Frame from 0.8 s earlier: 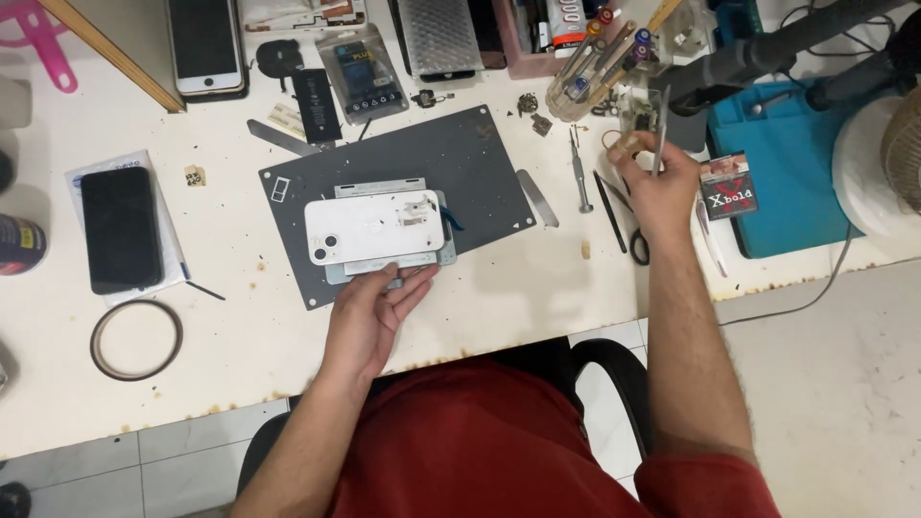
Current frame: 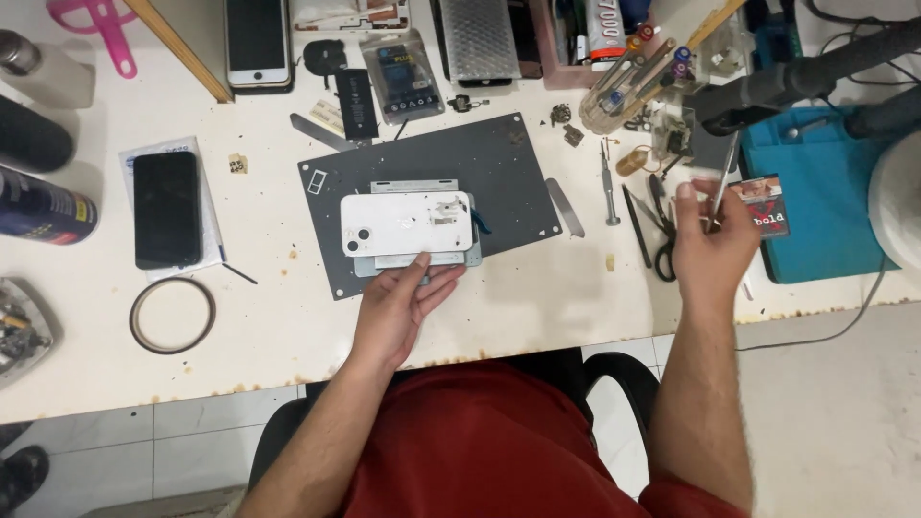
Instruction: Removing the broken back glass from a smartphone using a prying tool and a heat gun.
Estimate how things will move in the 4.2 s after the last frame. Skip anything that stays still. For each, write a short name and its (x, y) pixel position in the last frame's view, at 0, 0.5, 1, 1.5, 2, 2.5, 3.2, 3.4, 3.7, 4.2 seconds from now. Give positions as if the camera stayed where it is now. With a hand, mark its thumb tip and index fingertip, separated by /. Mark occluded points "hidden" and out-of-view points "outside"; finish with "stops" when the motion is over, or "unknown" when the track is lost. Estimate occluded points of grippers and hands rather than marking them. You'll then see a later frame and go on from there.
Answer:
metal scalpel prying tool: (724, 180) (516, 234) (470, 215) (466, 215) (462, 212) (465, 213) (463, 212) (463, 210) (469, 214) (463, 200)
left hand: (426, 253)/(434, 273) (426, 246)/(445, 260) (433, 250)/(449, 259) (436, 253)/(452, 270) (436, 253)/(449, 264) (436, 251)/(451, 266) (436, 253)/(448, 266) (438, 256)/(449, 269) (438, 256)/(452, 272) (437, 256)/(447, 266)
right hand: (685, 188)/(690, 183) (530, 253)/(521, 233) (491, 232)/(482, 217) (498, 236)/(486, 224) (489, 220)/(481, 220) (500, 232)/(482, 217) (488, 224)/(479, 218) (489, 224)/(482, 220) (498, 239)/(484, 225) (491, 217)/(479, 211)

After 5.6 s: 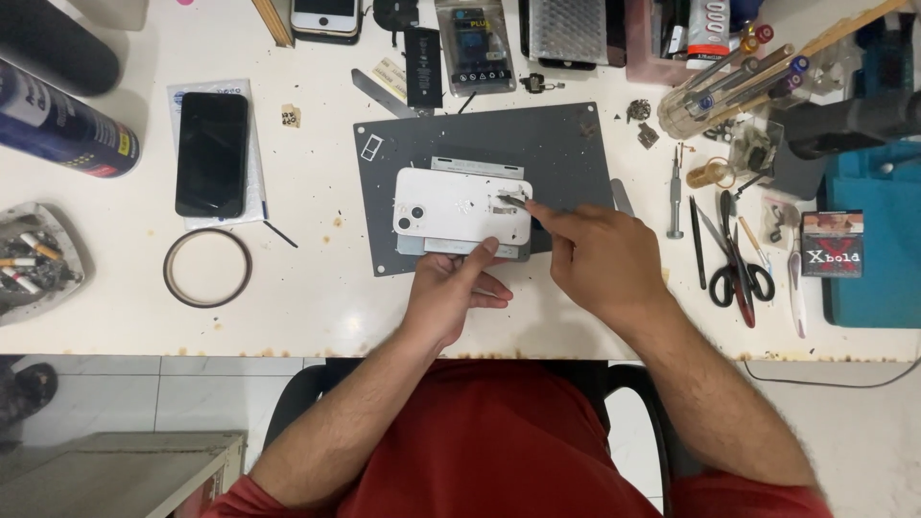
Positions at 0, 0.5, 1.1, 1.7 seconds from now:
white smartphone in metal clamp holder: (462, 206) (462, 206) (461, 203) (488, 182)
metal scalpel prying tool: (527, 206) (526, 202) (530, 146) (565, 185)
left hand: (497, 239)/(501, 260) (496, 240)/(500, 260) (476, 235)/(473, 251) (468, 197)/(463, 202)
right hand: (563, 227)/(539, 214) (569, 215)/(543, 208) (512, 153)/(518, 151) (541, 212)/(539, 220)

